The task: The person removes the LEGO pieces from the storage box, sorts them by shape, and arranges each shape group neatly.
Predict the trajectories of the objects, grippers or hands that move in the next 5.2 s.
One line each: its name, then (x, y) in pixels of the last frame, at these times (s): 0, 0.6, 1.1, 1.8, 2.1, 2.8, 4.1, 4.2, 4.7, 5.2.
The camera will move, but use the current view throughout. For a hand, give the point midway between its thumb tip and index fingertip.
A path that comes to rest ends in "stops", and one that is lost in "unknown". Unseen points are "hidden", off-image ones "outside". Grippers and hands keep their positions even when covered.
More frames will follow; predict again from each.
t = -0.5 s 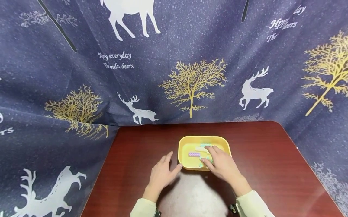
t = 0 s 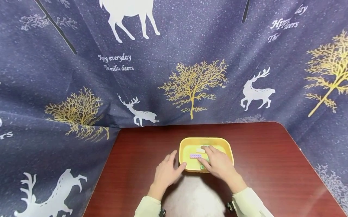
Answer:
purple rectangular LEGO brick: (196, 156) (196, 156) (196, 156) (196, 156) (196, 156) (193, 157) (196, 157) (195, 157) (195, 161) (194, 167)
left hand: (180, 157) (181, 154) (182, 151) (181, 150) (182, 151) (180, 151) (180, 153) stops
right hand: (199, 154) (194, 153) (192, 155) (191, 157) (190, 158) (193, 158) (194, 157) (194, 157) (192, 161) (191, 167)

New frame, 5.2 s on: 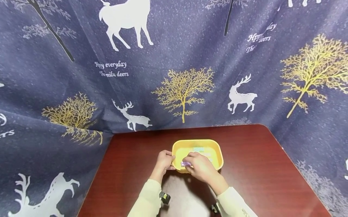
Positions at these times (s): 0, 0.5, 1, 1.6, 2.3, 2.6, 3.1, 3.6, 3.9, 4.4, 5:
purple rectangular LEGO brick: (186, 164) (186, 170) (183, 178) (183, 183) (180, 188) (180, 190) (179, 191) (182, 190) stops
right hand: (183, 166) (183, 172) (181, 179) (180, 185) (179, 191) (179, 192) (179, 192) (180, 187) (180, 179) (183, 169) (185, 164)

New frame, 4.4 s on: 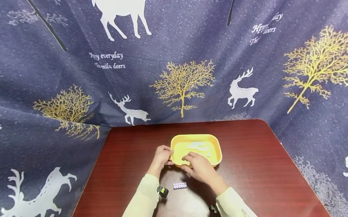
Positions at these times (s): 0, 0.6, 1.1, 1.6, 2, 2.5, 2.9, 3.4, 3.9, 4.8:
right hand: (181, 165) (183, 160) (186, 155) (187, 153) (188, 153) (188, 151) (188, 150) (190, 150) stops

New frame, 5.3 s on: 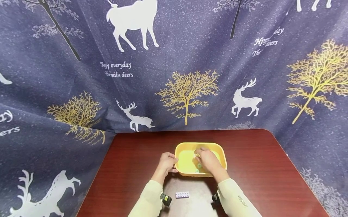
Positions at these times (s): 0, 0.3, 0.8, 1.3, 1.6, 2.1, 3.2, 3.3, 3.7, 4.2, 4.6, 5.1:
cream rectangular LEGO brick: (197, 156) (198, 156) (200, 159) (199, 163) (198, 167) (199, 173) (204, 187) (204, 189) (202, 192) stops
right hand: (195, 156) (194, 157) (196, 159) (196, 164) (195, 167) (196, 173) (201, 190) (201, 191) (200, 195) (200, 197) (198, 196) (200, 192)

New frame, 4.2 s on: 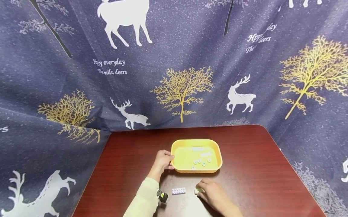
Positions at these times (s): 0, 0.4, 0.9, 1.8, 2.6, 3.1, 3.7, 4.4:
right hand: (196, 193) (194, 192) (196, 188) (199, 168) (200, 158) stops

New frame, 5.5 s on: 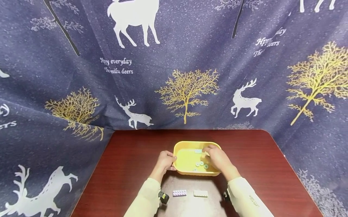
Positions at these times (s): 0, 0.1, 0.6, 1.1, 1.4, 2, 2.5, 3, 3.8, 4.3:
pale yellow rectangular LEGO brick: (207, 154) (207, 153) (210, 153) (216, 157) (222, 162) (224, 174) (224, 183) (222, 187) (222, 192) (222, 192)
right hand: (204, 155) (204, 155) (206, 154) (215, 157) (219, 161) (222, 174) (220, 185) (219, 188) (218, 193) (219, 189)

